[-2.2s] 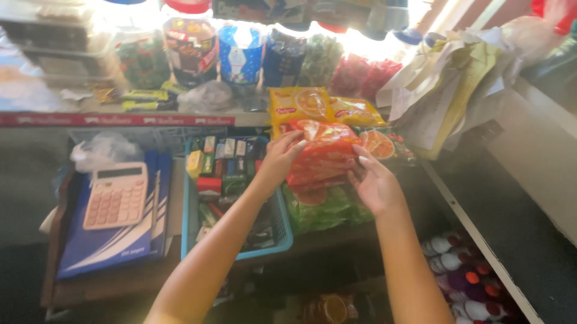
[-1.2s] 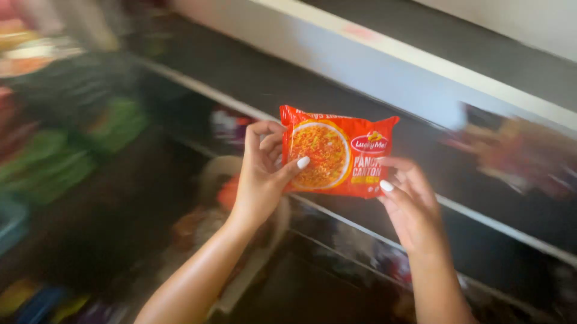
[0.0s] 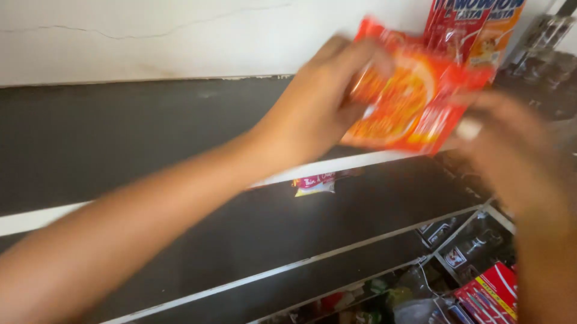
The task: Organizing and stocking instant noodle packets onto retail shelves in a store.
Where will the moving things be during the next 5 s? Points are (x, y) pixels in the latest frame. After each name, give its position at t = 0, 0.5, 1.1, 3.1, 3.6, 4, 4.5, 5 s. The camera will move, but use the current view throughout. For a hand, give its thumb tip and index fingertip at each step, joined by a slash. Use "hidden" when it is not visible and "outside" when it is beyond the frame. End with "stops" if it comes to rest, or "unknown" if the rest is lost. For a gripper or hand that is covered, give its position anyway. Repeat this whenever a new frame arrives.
orange Pancit Canton noodle packet: (415, 95) (425, 30) (401, 61) hidden hidden hidden hidden hidden
left hand: (362, 106)/(383, 69) (396, 25)/(404, 10) (396, 69)/(390, 33) outside unknown
right hand: (461, 130)/(455, 102) (460, 29)/(452, 18) (423, 60)/(419, 49) (305, 145)/(295, 129) (75, 269)/(28, 255) outside unknown

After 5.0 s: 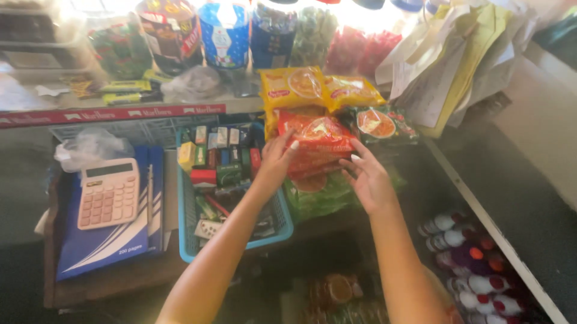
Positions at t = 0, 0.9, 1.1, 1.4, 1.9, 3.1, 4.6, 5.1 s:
orange Pancit Canton noodle packet: (317, 135) outside outside hidden hidden hidden hidden hidden
left hand: (296, 147)/(292, 131) outside outside unknown
right hand: (358, 159)/(353, 141) outside outside unknown

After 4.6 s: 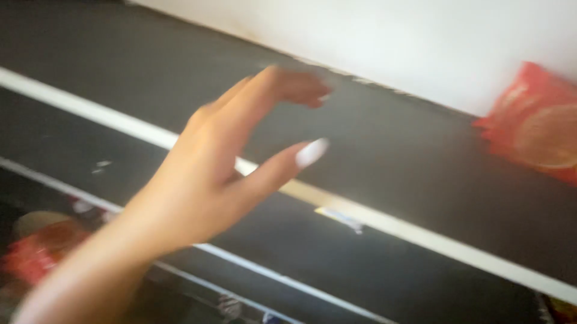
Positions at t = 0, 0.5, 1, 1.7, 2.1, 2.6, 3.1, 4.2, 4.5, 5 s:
left hand: (312, 156)/(316, 96) outside outside outside outside outside outside outside outside outside

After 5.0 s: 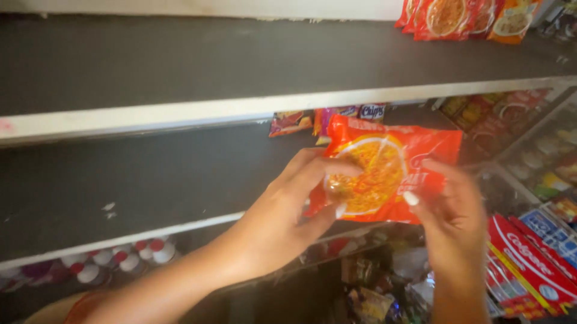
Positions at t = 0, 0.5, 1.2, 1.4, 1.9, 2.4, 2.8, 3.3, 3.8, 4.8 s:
orange Pancit Canton noodle packet: (388, 174) outside outside outside (417, 14) hidden hidden hidden hidden hidden
left hand: (334, 212)/(355, 173) (416, 0)/outside outside outside outside (328, 72)/(311, 15) outside unknown
right hand: (410, 199)/(430, 163) (495, 13)/outside outside outside (462, 13)/outside (397, 56)/(400, 32) (193, 106)/(176, 61) outside unknown

